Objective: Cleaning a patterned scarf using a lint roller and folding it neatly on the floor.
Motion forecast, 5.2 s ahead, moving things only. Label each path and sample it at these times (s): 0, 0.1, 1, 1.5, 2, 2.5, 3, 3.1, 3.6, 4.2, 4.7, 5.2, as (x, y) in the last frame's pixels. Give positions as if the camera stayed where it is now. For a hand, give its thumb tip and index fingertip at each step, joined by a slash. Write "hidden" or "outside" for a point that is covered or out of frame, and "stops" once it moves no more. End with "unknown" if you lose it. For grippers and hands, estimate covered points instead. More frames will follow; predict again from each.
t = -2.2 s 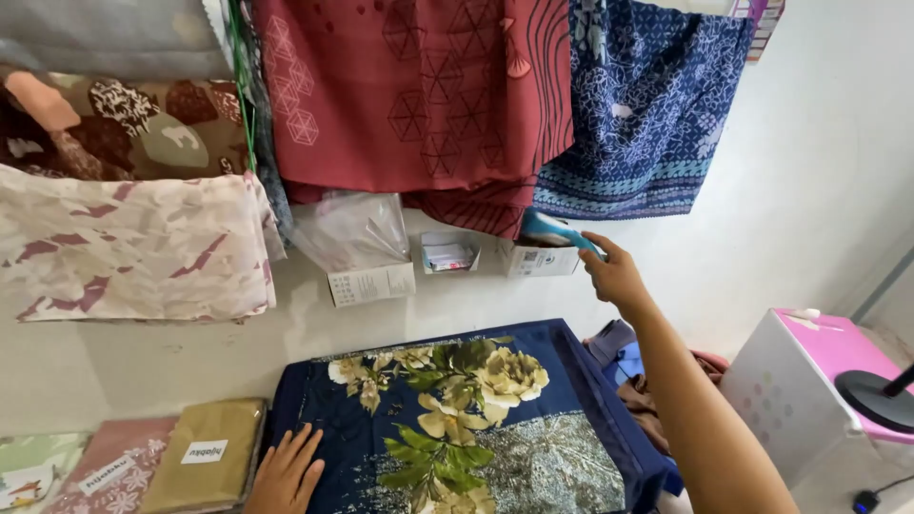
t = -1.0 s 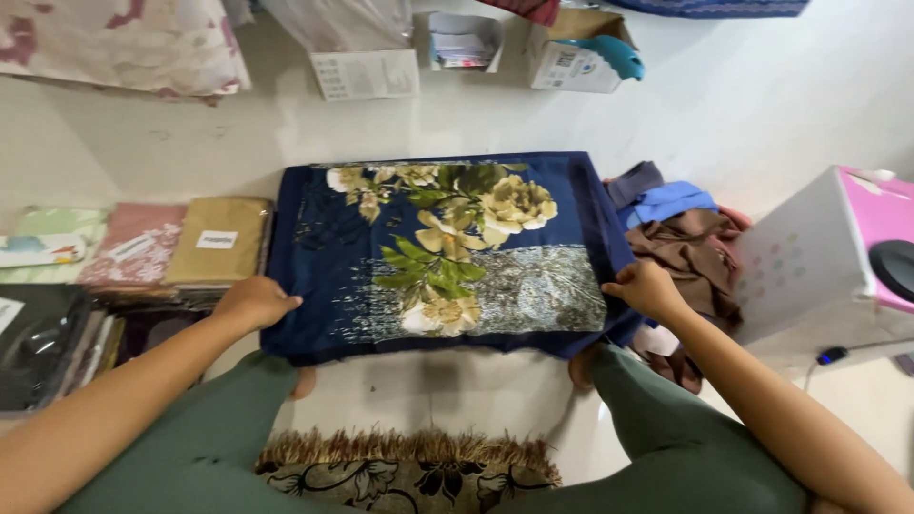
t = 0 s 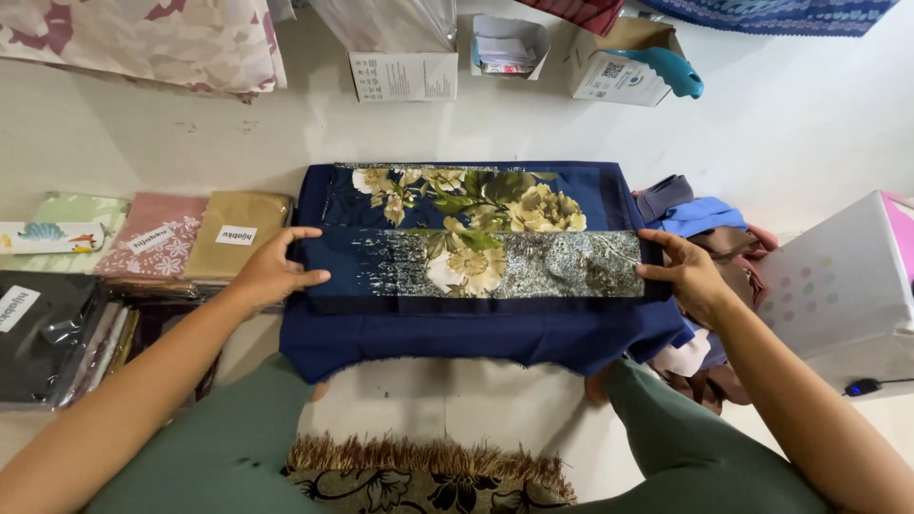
blue lint roller: (664, 64) (664, 64) (664, 64) (637, 39) (615, 172) (370, 264) (613, 275) (652, 283) (418, 278) (558, 271) (664, 285) (695, 137)
left hand: (326, 277)/(317, 233) (325, 288)/(322, 236) (330, 308)/(324, 246) (321, 291)/(319, 250) (330, 292)/(325, 255) (335, 283)/(334, 254) (344, 286)/(342, 252) (347, 284)/(345, 252) (340, 280)/(339, 250) (342, 282)/(342, 250) (343, 284)/(338, 248) (345, 278)/(336, 239)
right hand: (632, 274)/(640, 231) (628, 284)/(635, 228) (633, 298)/(629, 247) (651, 42)/(687, 36) (697, 195)/(694, 166) (429, 262)/(400, 247) (687, 284)/(662, 260) (748, 300)/(704, 266) (464, 279)/(439, 261) (595, 269)/(587, 257) (701, 285)/(693, 268) (760, 168)/(751, 145)

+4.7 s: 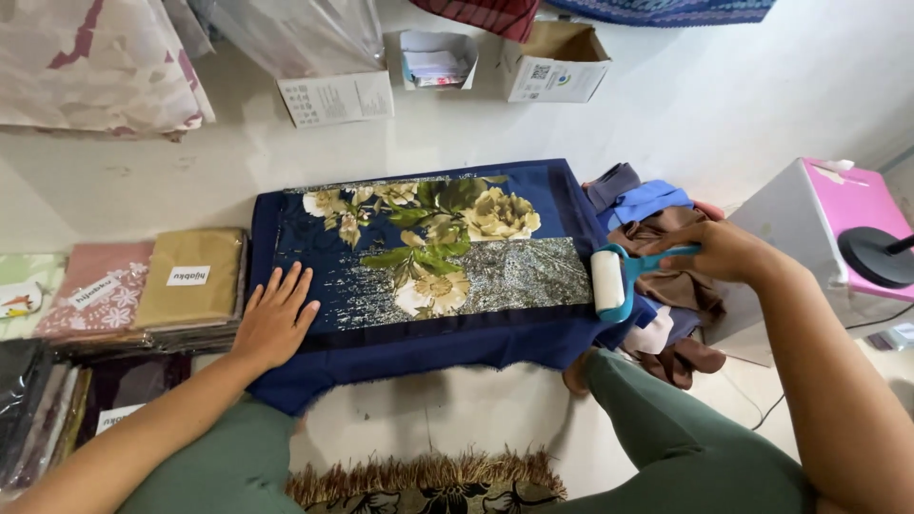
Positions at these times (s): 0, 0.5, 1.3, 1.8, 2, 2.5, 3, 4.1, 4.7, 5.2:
blue lint roller: (628, 273) (637, 131) (600, 60) stops
navy floral scarf: (436, 257) (436, 257) (436, 257) (443, 254) (444, 247) (450, 241) (442, 225) (445, 238) (459, 270) (456, 279)
left hand: (314, 307)/(304, 271) (315, 301)/(301, 263) (305, 355)/(310, 331) (304, 315)/(300, 310) (297, 294)/(293, 288) (291, 294)/(285, 293) (275, 231)/(270, 227) (295, 215)/(291, 215) (283, 321)/(274, 317) (311, 311)/(300, 304)
right hand: (663, 269)/(654, 253) (701, 154)/(691, 132) (645, 50)/(623, 60) (542, 330)/(537, 291) (534, 319)/(533, 278) (558, 303)/(541, 275) (602, 221)/(597, 226) (589, 213)/(577, 196) (642, 296)/(629, 283) (594, 250)/(587, 244)

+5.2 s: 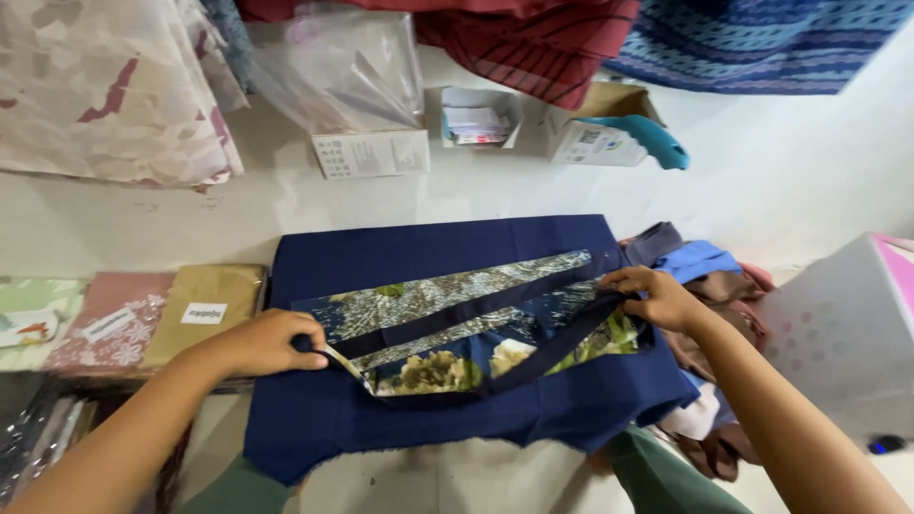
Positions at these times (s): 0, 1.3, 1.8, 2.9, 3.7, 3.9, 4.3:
navy floral scarf: (471, 331) (446, 318) (451, 321) (485, 287) (494, 325) (482, 327) (464, 331)
left hand: (320, 367)/(310, 357) (314, 242)/(307, 248) (340, 254)/(339, 254) (299, 327)/(295, 313) (296, 298)/(286, 282) (288, 304)/(276, 286) (292, 304)/(283, 296)
right hand: (620, 310)/(612, 302) (601, 303)/(585, 284) (589, 300)/(583, 248) (664, 246)/(655, 236) (741, 266)/(731, 255) (682, 273)/(678, 264) (624, 273)/(618, 265)

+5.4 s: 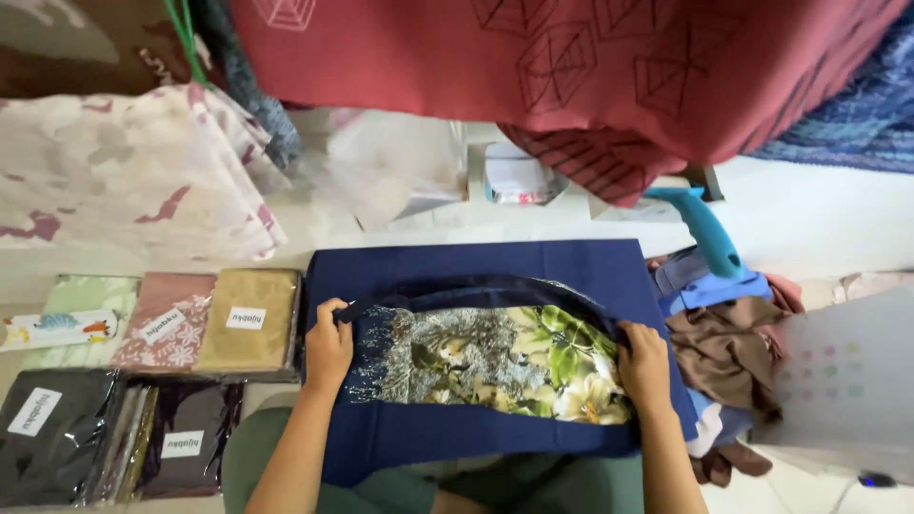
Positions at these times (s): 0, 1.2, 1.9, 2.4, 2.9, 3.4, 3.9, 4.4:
navy floral scarf: (488, 354) (494, 393) (484, 362) (482, 355) (479, 344) (481, 361) (486, 372) (488, 376)
left hand: (343, 320)/(340, 305) (313, 350)/(310, 340) (348, 251)/(342, 254) (344, 243)/(333, 242) (307, 445)/(301, 452) (339, 471)/(329, 467) (346, 474)/(300, 466) (314, 509)/(300, 458)
right hand: (624, 351)/(621, 325) (710, 287)/(710, 276) (625, 266)/(634, 271) (624, 255)/(634, 257) (638, 459)/(644, 452) (635, 454)/(628, 451) (660, 457)/(654, 451) (672, 463)/(664, 457)

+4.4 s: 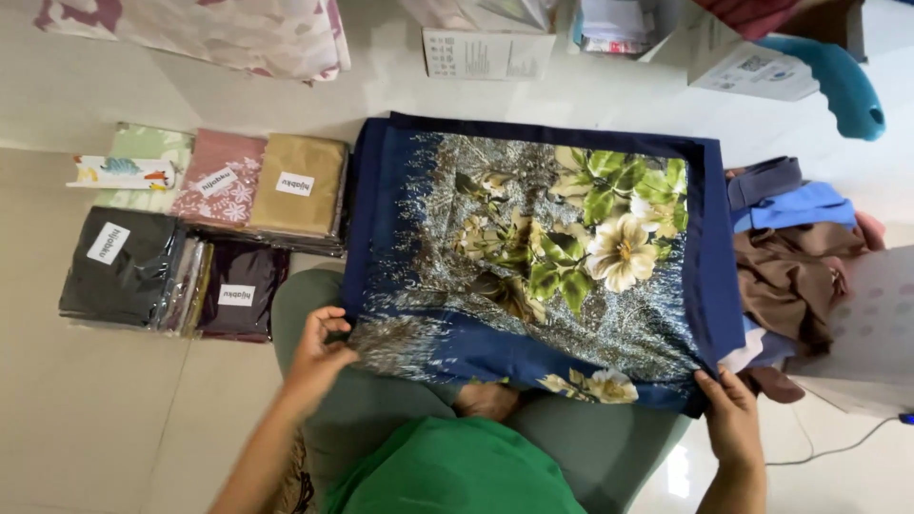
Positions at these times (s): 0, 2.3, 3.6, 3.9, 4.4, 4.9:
blue lint roller: (833, 73) hidden (532, 251) (487, 139) (589, 297) (570, 143)
left hand: (353, 359)/(342, 313) (424, 240)/(416, 215) (415, 237)/(409, 215) (407, 233)/(401, 209) (428, 208)/(407, 194) (444, 199)/(425, 167)
right hand: (705, 376)/(698, 370) (737, 284)/(739, 233) (552, 302)/(552, 275) (496, 172)/(498, 147) (618, 361)/(616, 325) (571, 175)/(581, 154)

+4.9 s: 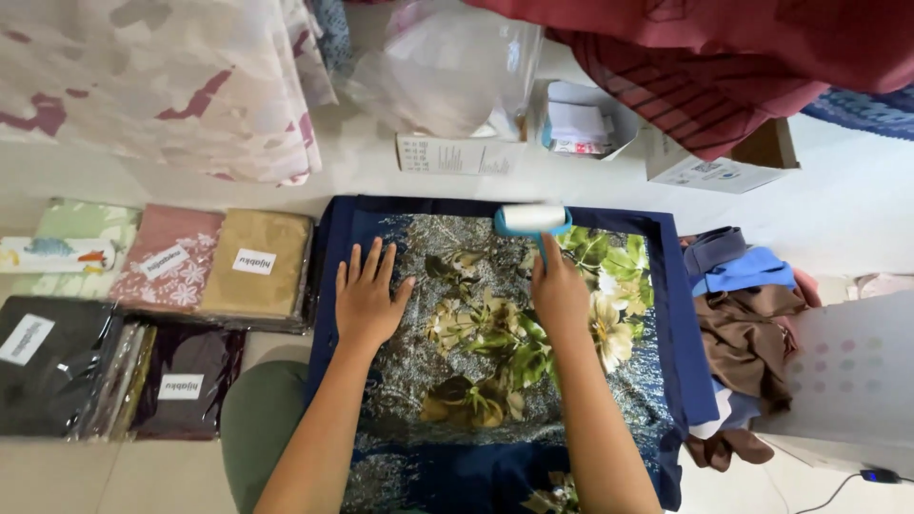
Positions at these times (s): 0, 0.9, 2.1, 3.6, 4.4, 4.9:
blue lint roller: (537, 230) (585, 246) (669, 395) (593, 322) (642, 399) (599, 219)
right hand: (539, 255)/(546, 233) (589, 275)/(596, 253) (681, 448)/(689, 411) (607, 362)/(615, 340) (668, 444)/(667, 413) (604, 249)/(608, 228)

